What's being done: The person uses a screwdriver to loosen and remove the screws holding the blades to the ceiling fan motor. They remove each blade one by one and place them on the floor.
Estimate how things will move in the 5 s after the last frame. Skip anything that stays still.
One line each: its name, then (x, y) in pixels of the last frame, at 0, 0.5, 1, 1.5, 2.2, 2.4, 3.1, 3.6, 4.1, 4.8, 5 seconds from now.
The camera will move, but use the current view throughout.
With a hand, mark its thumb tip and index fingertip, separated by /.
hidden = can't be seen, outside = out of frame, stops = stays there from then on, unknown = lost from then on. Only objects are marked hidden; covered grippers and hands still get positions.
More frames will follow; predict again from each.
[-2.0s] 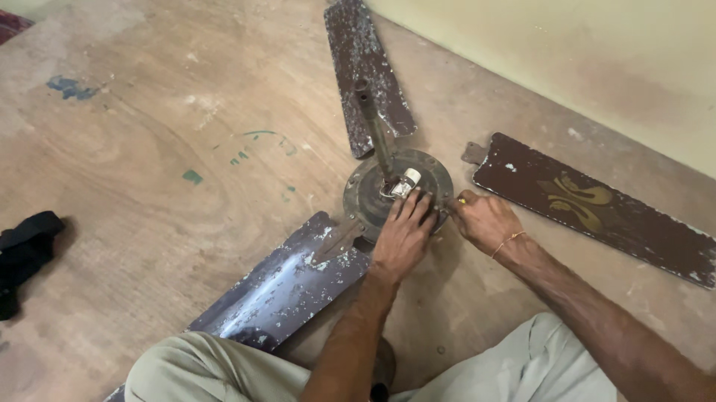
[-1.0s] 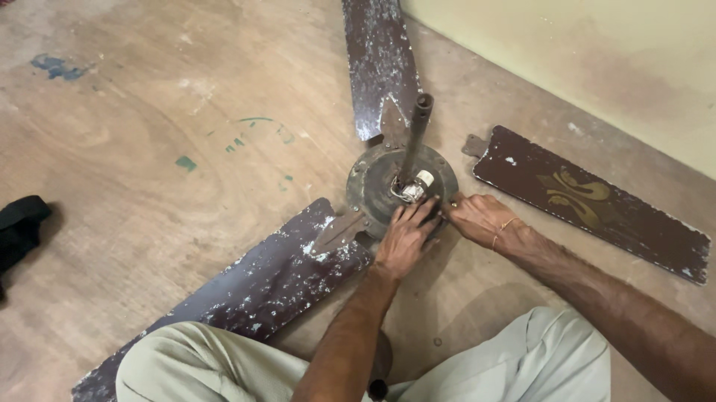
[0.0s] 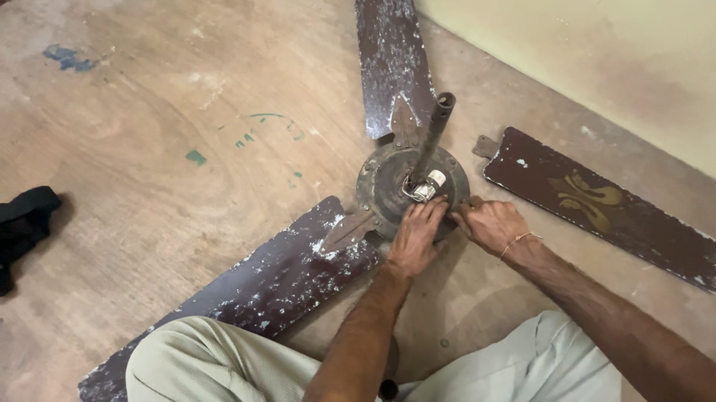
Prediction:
yellow screwdriver: (467, 208) (467, 213) (465, 210) (492, 224) (494, 202) (492, 202) (482, 201) (477, 205) (475, 203) (467, 215) (468, 213)
left hand: (446, 243)/(446, 203) (445, 241)/(450, 207) (448, 241)/(451, 208) (467, 231)/(452, 207) (474, 219)/(454, 206) (468, 217)/(455, 205) (456, 235)/(455, 206) (445, 243)/(459, 214) (441, 243)/(453, 219) stops
right hand: (455, 219)/(466, 212) (462, 220)/(467, 211) (463, 221)/(465, 213) (496, 203)/(491, 185) (505, 193)/(505, 188) (501, 195)/(502, 190) (479, 207)/(484, 173) (471, 211)/(476, 187) stops

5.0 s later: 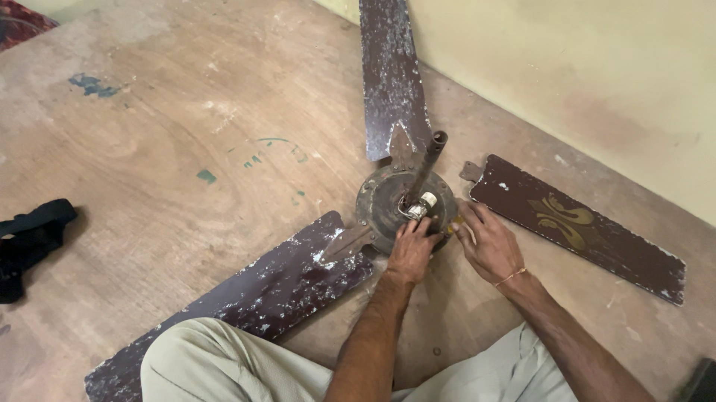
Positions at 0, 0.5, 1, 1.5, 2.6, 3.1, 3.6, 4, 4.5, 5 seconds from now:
yellow screwdriver: (454, 224) (455, 225) (456, 226) (452, 227) (457, 224) (455, 222) (456, 218) (456, 217) (466, 226) (481, 237)
left hand: (428, 252)/(442, 234) (431, 254)/(444, 233) (432, 253)/(445, 233) (432, 254)/(443, 233) (432, 255)/(442, 234) (425, 252)/(440, 234) (420, 233)/(419, 219) (445, 141)/(435, 142) (421, 128)/(417, 155) (409, 136)/(405, 158)
right hand: (457, 228)/(458, 204) (457, 222)/(458, 205) (458, 222)/(458, 205) (456, 225)/(460, 205) (459, 224)/(459, 200) (456, 223)/(460, 197) (446, 221)/(461, 214) (444, 218)/(464, 220) (466, 225)/(473, 221) (493, 232)/(487, 230)

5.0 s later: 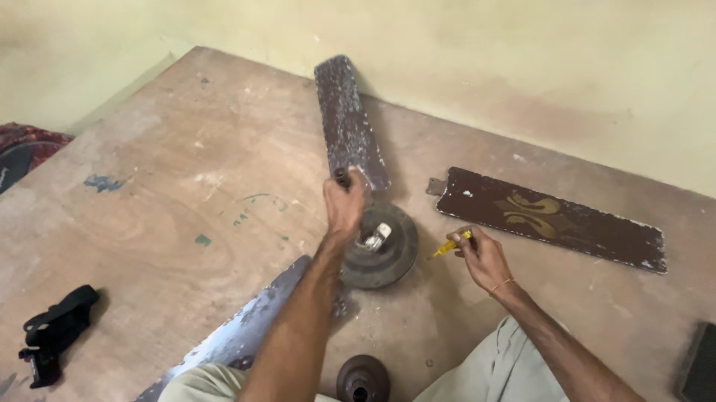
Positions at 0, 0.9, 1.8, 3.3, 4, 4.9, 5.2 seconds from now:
ceiling fan with downrod and two brown blades: (374, 243) (351, 285) (365, 287) (371, 287) stops
yellow screwdriver: (450, 245) (474, 251) (496, 285) (435, 247) (431, 244) (417, 250) (413, 256)
left hand: (356, 171)/(360, 190) (338, 228)/(337, 255) (359, 233)/(354, 247) (380, 283)/(372, 268) (417, 315)/(416, 294) (414, 305)/(410, 279) (417, 304)/(411, 275)
right hand: (457, 237)/(455, 236) (464, 226)/(466, 238) (488, 261)/(492, 260) (428, 246)/(426, 246) (419, 248)/(427, 252) (419, 260)/(414, 229) (415, 261)/(407, 241)

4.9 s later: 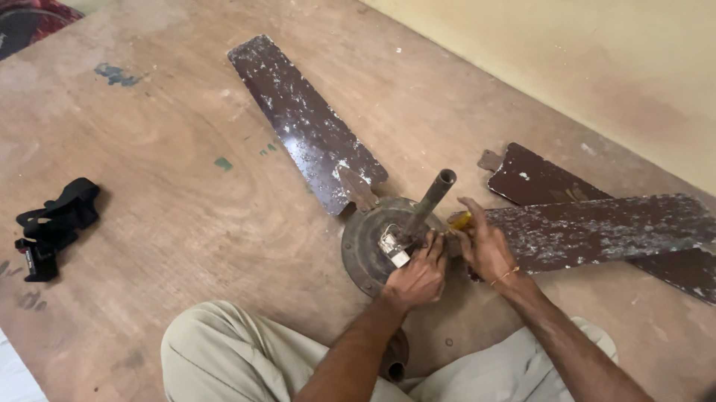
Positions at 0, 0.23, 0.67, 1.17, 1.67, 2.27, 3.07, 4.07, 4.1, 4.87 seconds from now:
left hand: (438, 275)/(439, 247) (441, 274)/(441, 244) (438, 275)/(439, 246) (437, 276)/(437, 247) (438, 276)/(438, 247) (440, 269)/(444, 248) (442, 271)/(449, 258) stops
right hand: (458, 231)/(462, 197) (455, 232)/(452, 209) (453, 227)/(446, 205) (465, 227)/(453, 204) (463, 219)/(454, 194) (461, 225)/(452, 216) (456, 230)/(449, 220) stops

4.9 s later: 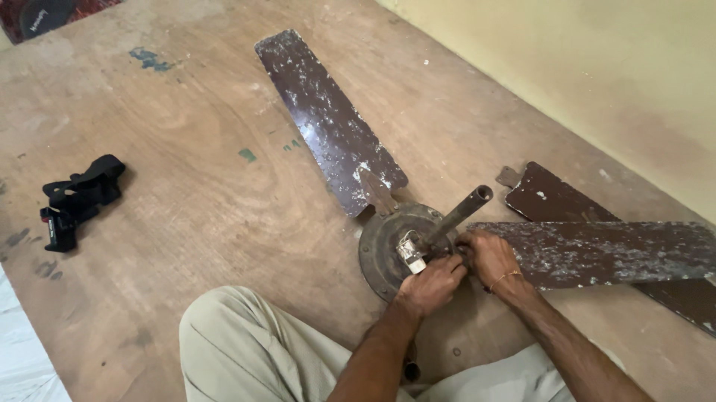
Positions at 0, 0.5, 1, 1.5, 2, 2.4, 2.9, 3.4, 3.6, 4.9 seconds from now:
yellow screwdriver: (464, 246) (463, 244) (464, 242) (463, 241) (467, 242) (472, 242) (492, 235) (503, 255) (497, 256) (488, 251)
right hand: (465, 247)/(459, 240) (465, 251)/(459, 241) (461, 246)/(459, 237) (461, 244)/(463, 236) (464, 246)/(465, 237) (467, 248)/(461, 233) (484, 245)/(480, 223) (521, 243)/(513, 245) (517, 245)/(506, 246) (491, 251)/(489, 239)

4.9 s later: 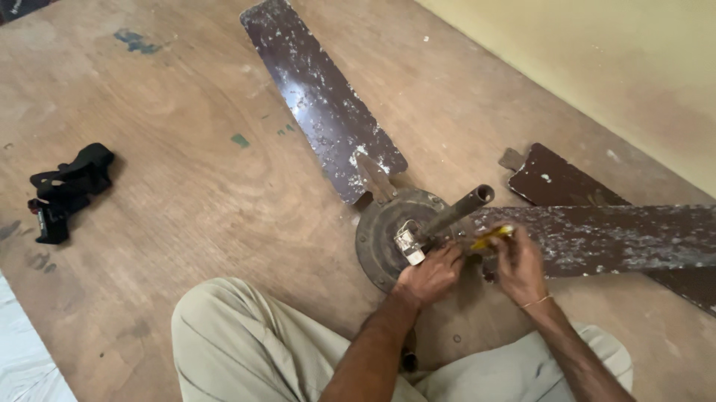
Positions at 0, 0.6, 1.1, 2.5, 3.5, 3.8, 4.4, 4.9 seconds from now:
yellow screwdriver: (489, 237) (485, 239) (482, 251) (478, 244) (478, 237) (474, 241) stops
left hand: (448, 273)/(459, 253) (446, 286)/(458, 253) (447, 282)/(459, 253) (448, 292)/(461, 258) (447, 286)/(457, 259) (446, 285)/(457, 257) (453, 261)/(451, 236) (442, 267)/(446, 243)
right hand: (493, 236)/(490, 224) (490, 240)/(492, 229) (483, 253)/(488, 240) (486, 247)/(489, 223) (482, 243)/(478, 219) (493, 245)/(484, 224) (488, 245)/(483, 223) (484, 248)/(480, 231)

